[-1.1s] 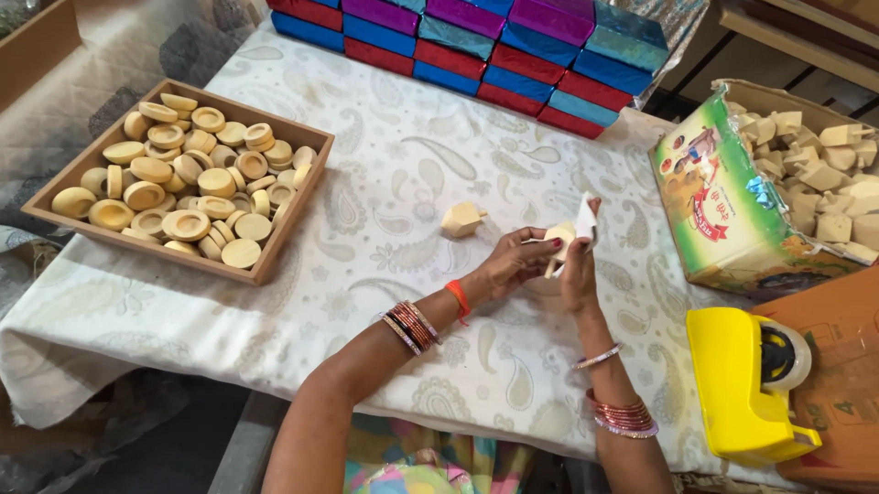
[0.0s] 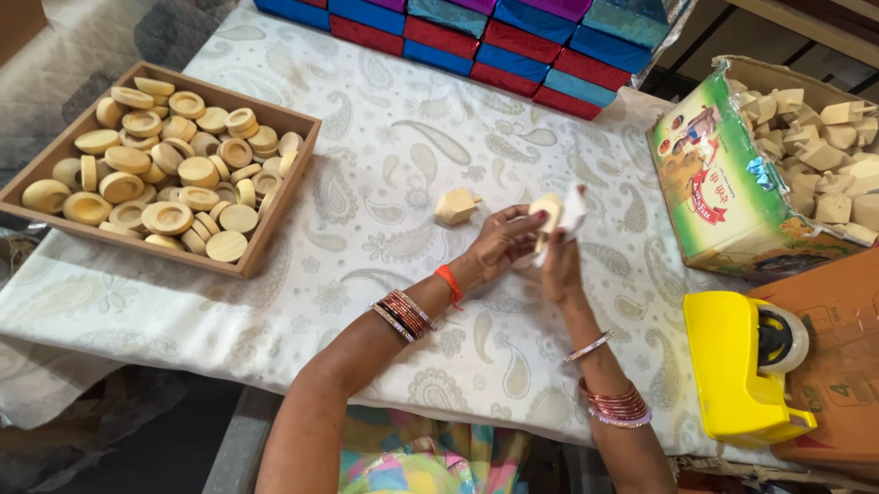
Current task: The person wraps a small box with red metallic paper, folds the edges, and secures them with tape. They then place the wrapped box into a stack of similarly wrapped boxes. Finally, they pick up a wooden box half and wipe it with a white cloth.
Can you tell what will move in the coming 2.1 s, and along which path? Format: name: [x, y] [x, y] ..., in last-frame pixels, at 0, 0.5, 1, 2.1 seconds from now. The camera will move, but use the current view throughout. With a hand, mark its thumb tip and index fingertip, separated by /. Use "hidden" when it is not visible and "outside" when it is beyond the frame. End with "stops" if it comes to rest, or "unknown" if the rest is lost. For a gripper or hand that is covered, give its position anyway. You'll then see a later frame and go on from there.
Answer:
pale wooden piece: [545, 213] [545, 212] [542, 209] [527, 205]
white cloth: [571, 213] [572, 217] [567, 217] [551, 229]
right hand: [562, 228]/[555, 203] [561, 231]/[580, 191] [557, 230]/[565, 192] [548, 239]/[566, 195]

